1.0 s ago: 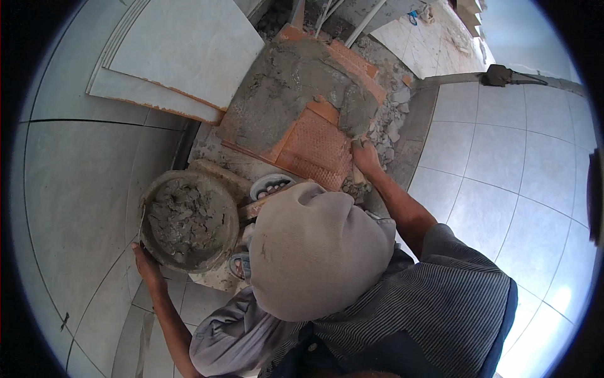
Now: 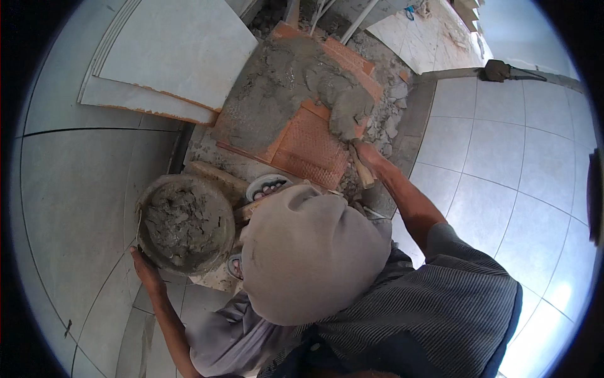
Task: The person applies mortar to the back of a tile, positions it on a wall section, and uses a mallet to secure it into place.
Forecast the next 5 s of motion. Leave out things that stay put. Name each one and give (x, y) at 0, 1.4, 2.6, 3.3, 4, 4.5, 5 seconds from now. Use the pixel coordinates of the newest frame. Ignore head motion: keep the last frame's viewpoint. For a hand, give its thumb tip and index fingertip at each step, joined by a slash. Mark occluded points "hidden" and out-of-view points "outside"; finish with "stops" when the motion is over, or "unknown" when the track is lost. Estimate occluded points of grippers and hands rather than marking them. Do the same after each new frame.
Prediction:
mortar trowel with wooden handle: (348, 134) (360, 126) (380, 133) (352, 133) (360, 128) (366, 126) (318, 92)
right hand: (356, 137)/(352, 148) (364, 132)/(361, 144) (388, 142)/(377, 152) (354, 141)/(342, 150) (363, 140)/(360, 146) (366, 142)/(366, 144) (322, 98)/(312, 107)

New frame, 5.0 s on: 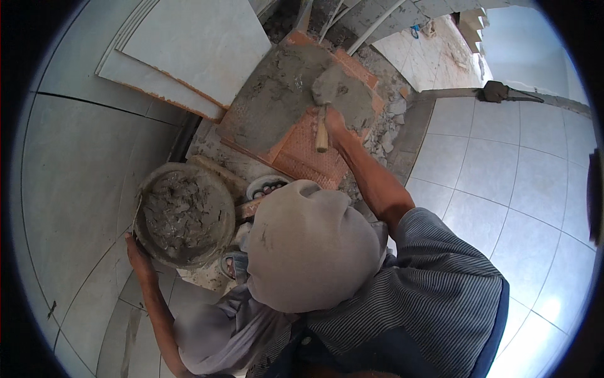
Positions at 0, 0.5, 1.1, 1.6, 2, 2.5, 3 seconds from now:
mortar trowel with wooden handle: (325, 99) (356, 129) (347, 124) (360, 122) (325, 104) (366, 128) (360, 124)
right hand: (328, 105)/(318, 114) (348, 144)/(353, 147) (357, 131)/(351, 138) (361, 126)/(351, 135) (327, 109)/(317, 116) (364, 143)/(366, 145) (364, 142)/(368, 144)

